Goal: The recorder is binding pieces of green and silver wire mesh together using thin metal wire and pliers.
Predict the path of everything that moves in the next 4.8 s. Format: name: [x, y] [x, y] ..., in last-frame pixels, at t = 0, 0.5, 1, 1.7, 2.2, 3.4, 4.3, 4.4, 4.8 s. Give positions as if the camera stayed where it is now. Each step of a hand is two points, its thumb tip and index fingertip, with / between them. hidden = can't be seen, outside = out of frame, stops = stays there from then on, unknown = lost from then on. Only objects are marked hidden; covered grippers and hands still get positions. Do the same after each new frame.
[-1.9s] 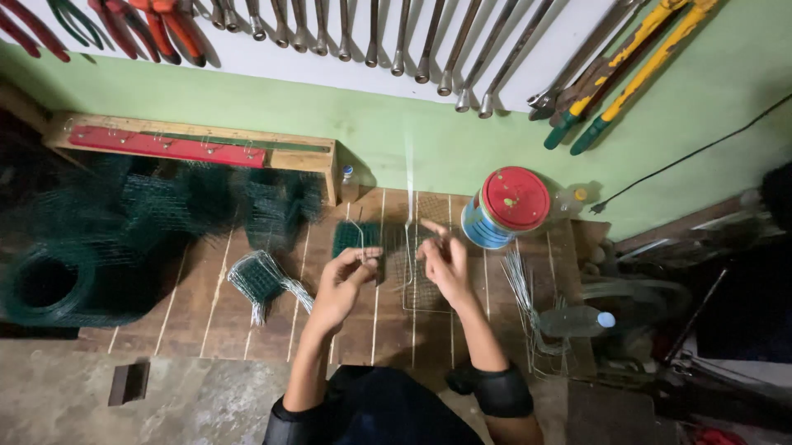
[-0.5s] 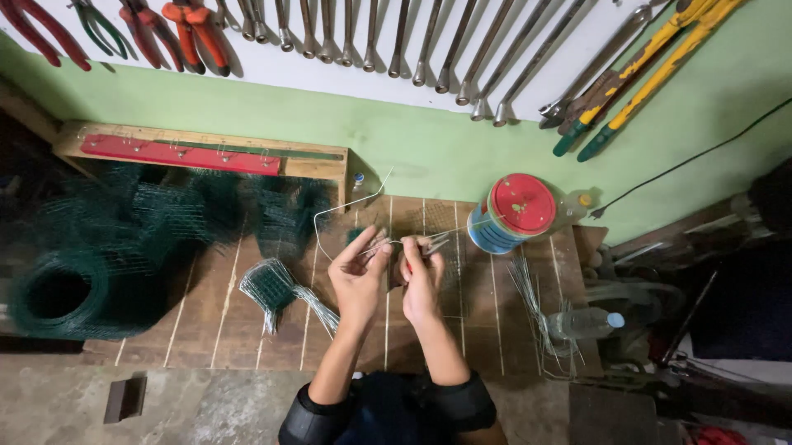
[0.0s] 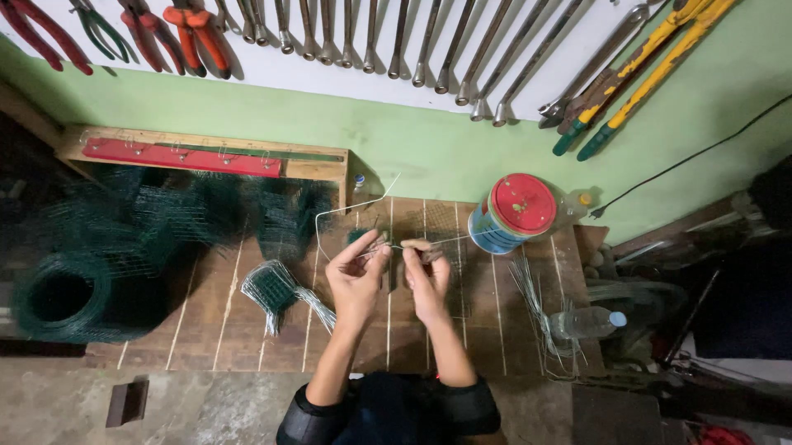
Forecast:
bent wire frame with green mesh: [365, 229] [370, 231] [370, 230] [372, 243] [371, 244] [386, 233] [392, 226] [395, 227] [405, 230]
red-handled pliers: [426, 251] [426, 260] [433, 258] [433, 260] [434, 259] [443, 254] [450, 259] [454, 258] [465, 262]
left hand: [387, 252]/[377, 232] [391, 255]/[381, 230] [387, 255]/[370, 232] [343, 232]/[347, 224] [333, 235]/[342, 241] [364, 245]/[331, 220] [414, 251]/[408, 229] [420, 251]/[414, 230] [431, 254]/[422, 232]
right hand: [408, 252]/[405, 247] [406, 260]/[402, 253] [418, 249]/[409, 256] [416, 254]/[409, 264] [418, 252]/[412, 261] [431, 246]/[421, 252] [440, 247]/[430, 250] [443, 247]/[435, 250] [439, 257]/[440, 252]

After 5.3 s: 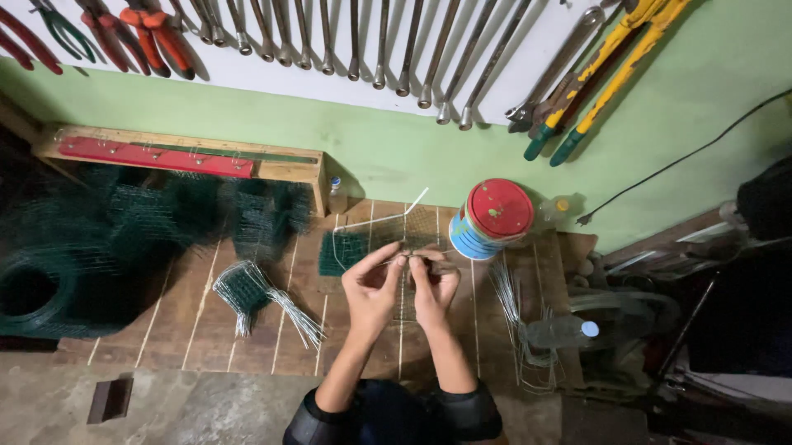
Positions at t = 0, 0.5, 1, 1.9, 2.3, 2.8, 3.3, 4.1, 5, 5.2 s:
bent wire frame with green mesh: [374, 241] [354, 239] [358, 242] [367, 237] [368, 237] [361, 255] [362, 239] [377, 252] stops
red-handled pliers: [433, 269] [403, 279] [400, 270] [434, 241] [435, 242] [391, 281] [436, 249] [435, 252] [438, 258] [435, 262]
left hand: [403, 261]/[398, 245] [386, 252]/[378, 234] [388, 257]/[384, 240] [385, 262]/[383, 240] [390, 264]/[387, 242] [373, 264]/[373, 247] [381, 263]/[377, 239] [393, 275]/[394, 252] stops
right hand: [413, 260]/[410, 259] [415, 268]/[400, 259] [404, 263]/[392, 272] [403, 263]/[409, 241] [404, 262]/[410, 242] [393, 268]/[388, 282] [405, 271]/[405, 246] [416, 280]/[411, 260] [411, 280]/[415, 260] [409, 284]/[413, 265]

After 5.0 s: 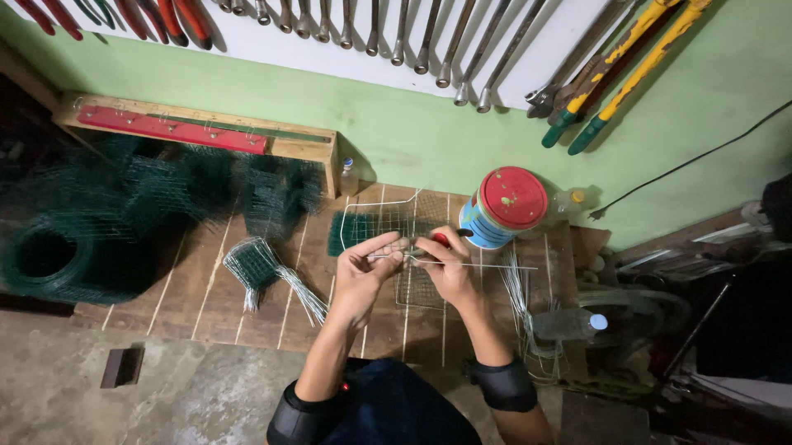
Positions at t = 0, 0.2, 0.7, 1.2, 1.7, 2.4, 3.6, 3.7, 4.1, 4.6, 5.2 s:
bent wire frame with green mesh: [377, 231] [380, 233] [383, 235] [383, 235] [387, 237] [377, 236] [366, 221] [363, 221] [355, 211] [346, 206] [338, 207]
red-handled pliers: [442, 239] [438, 243] [457, 245] [454, 241] [448, 239] [440, 238] [422, 257] [421, 261] [422, 255] [393, 242] [383, 246]
left hand: [398, 256]/[399, 234] [396, 258]/[397, 236] [396, 257]/[398, 236] [402, 259]/[402, 238] [400, 259]/[403, 237] [391, 261]/[394, 240] [386, 250]/[370, 218] [381, 248]/[362, 216] [354, 233]/[349, 202] [346, 245]/[342, 201] [338, 245]/[331, 202]
right hand: [413, 260]/[418, 239] [411, 264]/[416, 245] [422, 262]/[429, 242] [419, 260]/[427, 243] [419, 268]/[422, 242] [412, 266]/[419, 243] [411, 260]/[414, 251] [412, 257]/[412, 254] [409, 250]/[405, 243] [382, 226]/[377, 236] [373, 232]/[367, 240]

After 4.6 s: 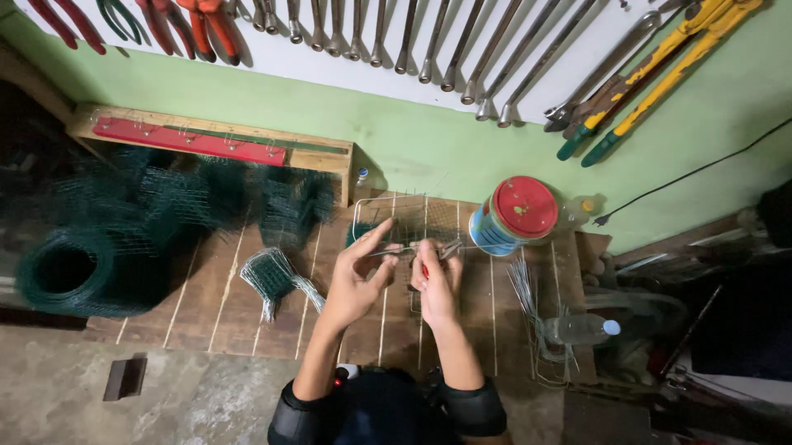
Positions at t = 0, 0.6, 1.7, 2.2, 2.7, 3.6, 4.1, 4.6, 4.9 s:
bent wire frame with green mesh: [392, 225] [385, 226] [387, 231] [372, 221] [370, 227] [379, 230] [392, 238] [396, 235] [401, 238]
red-handled pliers: [436, 260] [427, 264] [428, 265] [397, 258] [393, 262] [425, 243] [434, 242] [436, 243] [442, 238]
left hand: [395, 264]/[392, 221] [386, 264]/[381, 222] [391, 255]/[384, 230] [383, 248]/[374, 220] [385, 252]/[378, 226] [382, 260]/[378, 226] [385, 264]/[390, 234] [394, 264]/[394, 232] [398, 266]/[400, 235]
right hand: [426, 244]/[420, 253] [417, 250]/[411, 258] [416, 254]/[413, 272] [398, 258]/[390, 253] [393, 256]/[383, 251] [394, 262]/[400, 238] [400, 269]/[410, 243] [406, 268]/[414, 246] [407, 269]/[413, 238]

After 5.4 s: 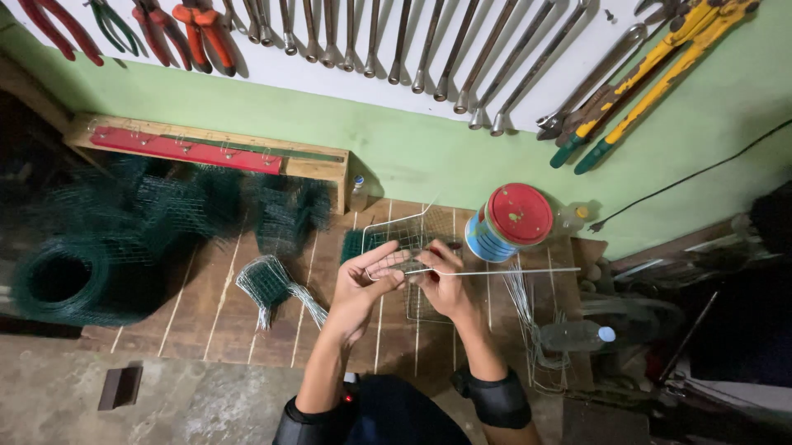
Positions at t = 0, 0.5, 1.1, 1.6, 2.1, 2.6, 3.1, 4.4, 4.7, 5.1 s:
bent wire frame with green mesh: [395, 245] [400, 242] [420, 237] [426, 249] [417, 245] [405, 244] [425, 259] [396, 237] [386, 238] [379, 244]
red-handled pliers: [438, 252] [425, 270] [451, 255] [464, 253] [452, 276] [444, 277] [458, 264] [431, 265] [420, 270] [410, 272]
left hand: [398, 276]/[398, 243] [407, 262]/[404, 240] [421, 263]/[419, 232] [420, 271]/[423, 242] [429, 274]/[423, 242] [423, 266]/[407, 237] [410, 268]/[392, 252] [382, 278]/[375, 247] [372, 278]/[365, 248] [369, 271]/[356, 254]
right hand: [406, 275]/[415, 259] [418, 267]/[411, 263] [430, 270]/[437, 249] [431, 275]/[439, 260] [436, 275]/[443, 273] [428, 276]/[438, 281] [439, 267]/[446, 272] [411, 260]/[410, 266] [400, 262]/[399, 276] [391, 264]/[397, 277]

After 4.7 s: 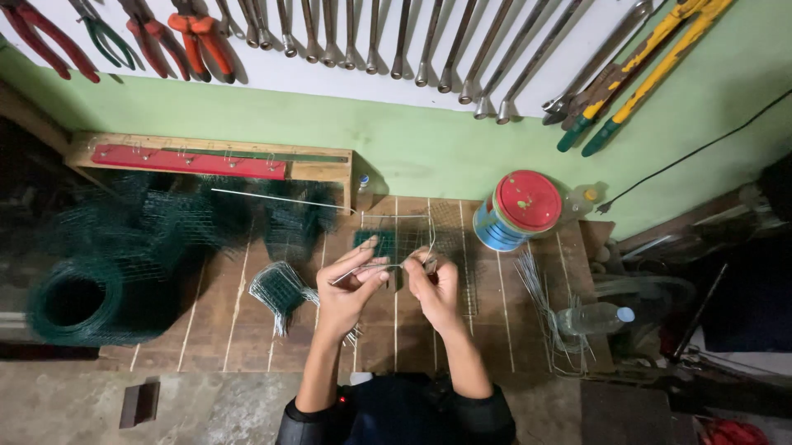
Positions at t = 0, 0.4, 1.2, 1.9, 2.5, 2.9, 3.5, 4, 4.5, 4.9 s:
bent wire frame with green mesh: [394, 237] [387, 244] [381, 226] [389, 227] [393, 233] [394, 237] [399, 245] [404, 235] [408, 233] [413, 235]
red-handled pliers: [429, 267] [420, 270] [413, 276] [403, 273] [403, 282] [402, 281] [400, 284] [448, 241] [450, 240] [441, 243]
left hand: [382, 278]/[373, 249] [378, 271]/[364, 256] [380, 252]/[370, 227] [389, 258]/[374, 231] [393, 260]/[384, 236] [395, 259]/[389, 241] [392, 260]/[395, 249] [397, 267]/[390, 238] [401, 265]/[395, 239] [402, 268]/[399, 240]
right hand: [410, 261]/[409, 274] [401, 264]/[408, 276] [421, 263]/[409, 255] [405, 267]/[395, 275] [412, 264]/[398, 278] [410, 263]/[396, 281] [407, 262]/[400, 288] [410, 263]/[420, 246] [412, 263]/[423, 249] [415, 269]/[427, 246]

